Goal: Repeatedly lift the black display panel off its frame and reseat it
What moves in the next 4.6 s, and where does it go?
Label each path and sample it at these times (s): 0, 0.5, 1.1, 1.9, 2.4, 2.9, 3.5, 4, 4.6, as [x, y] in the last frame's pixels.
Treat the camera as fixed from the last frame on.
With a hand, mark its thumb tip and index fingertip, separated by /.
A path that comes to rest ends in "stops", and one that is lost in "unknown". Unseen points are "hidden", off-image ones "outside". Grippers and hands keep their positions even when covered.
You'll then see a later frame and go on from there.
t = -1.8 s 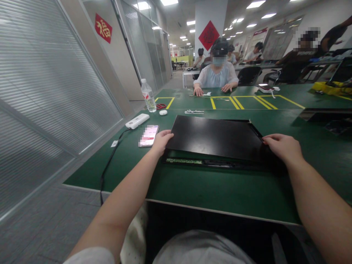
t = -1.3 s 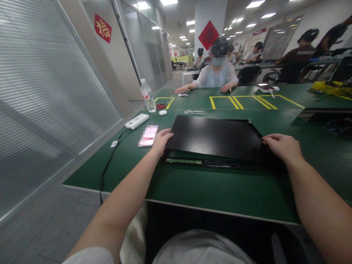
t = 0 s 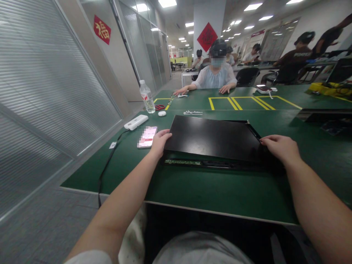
left hand: [172, 135]/[171, 131] [172, 134]/[171, 131] [172, 134]/[170, 130] [172, 140]/[172, 139] [172, 143]/[172, 141] stops

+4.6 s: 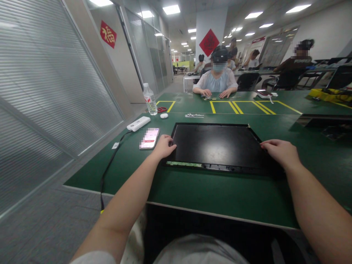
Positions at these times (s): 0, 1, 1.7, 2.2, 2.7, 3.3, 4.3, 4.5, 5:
left hand: [175, 146]/[174, 142] [183, 160]/[183, 156] [178, 163]/[174, 160] [178, 161]/[173, 160] [170, 141]/[169, 137] [169, 143]/[173, 143] [174, 134]/[171, 131] [174, 135]/[170, 131] [178, 134]/[173, 131]

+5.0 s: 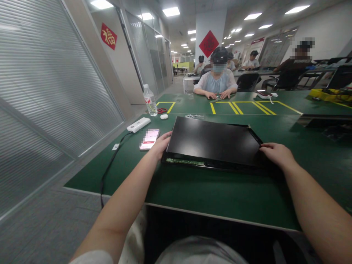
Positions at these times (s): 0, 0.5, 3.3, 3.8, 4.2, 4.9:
black display panel: [215, 140] [215, 141] hidden [302, 134] [293, 134] [291, 133]
left hand: [178, 135]/[173, 132] [174, 133]/[176, 132] [180, 151]/[177, 142] [179, 149]/[176, 140] [176, 145]/[175, 136] [172, 141]/[173, 135]

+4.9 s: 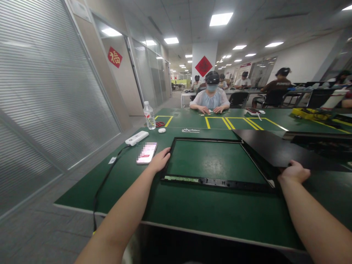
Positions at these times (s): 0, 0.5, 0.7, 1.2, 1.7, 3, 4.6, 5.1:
black display panel: [278, 148] [276, 147] [276, 148] [276, 150] [278, 150] [209, 148] [211, 154] [212, 156]
left hand: [169, 154]/[171, 149] [169, 155]/[171, 150] [169, 155]/[171, 150] [169, 158]/[172, 150] [170, 158]/[172, 150] [159, 145]/[163, 139] [174, 150]/[173, 148] [176, 152]/[174, 150]
right hand: [286, 163]/[298, 165] [287, 163]/[299, 165] [286, 164]/[299, 165] [288, 162]/[293, 159] [292, 162]/[294, 157] [254, 154]/[249, 152] unknown

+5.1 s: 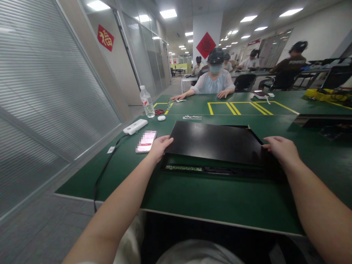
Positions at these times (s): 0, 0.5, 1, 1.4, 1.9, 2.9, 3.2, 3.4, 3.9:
black display panel: [216, 142] [215, 144] [213, 145] [212, 147] [212, 145] [213, 146] [214, 146] [213, 144] [208, 144]
left hand: [176, 139]/[174, 137] [176, 141]/[173, 139] [174, 140]/[173, 138] [168, 141]/[167, 139] [171, 140]/[171, 137] [174, 147]/[172, 140] [175, 147]/[173, 140] [174, 146]/[172, 139] [171, 144]/[171, 141]
right hand: [264, 139]/[263, 141] [265, 141]/[263, 143] [264, 141]/[263, 145] [262, 142]/[261, 148] [263, 143]/[263, 147] [263, 143]/[266, 147] [266, 142]/[266, 144] [264, 142]/[264, 143] [257, 142]/[257, 142]

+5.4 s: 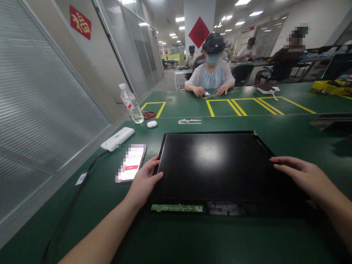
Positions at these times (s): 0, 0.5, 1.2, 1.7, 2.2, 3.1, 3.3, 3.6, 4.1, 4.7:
left hand: [165, 173]/[164, 163] [164, 174]/[165, 164] [165, 174]/[165, 162] [171, 193]/[178, 181] [167, 199]/[175, 191] [166, 199]/[176, 194] [170, 197]/[176, 192] [161, 175]/[164, 164] [157, 173]/[160, 162] [157, 165]/[161, 155]
right hand: [275, 165]/[271, 162] [278, 165]/[275, 161] [277, 163]/[275, 161] [273, 166]/[270, 160] [267, 171]/[258, 161] [266, 173]/[258, 163] [268, 172]/[259, 164] [273, 167]/[267, 161] [278, 163]/[273, 160] [278, 163]/[272, 159]

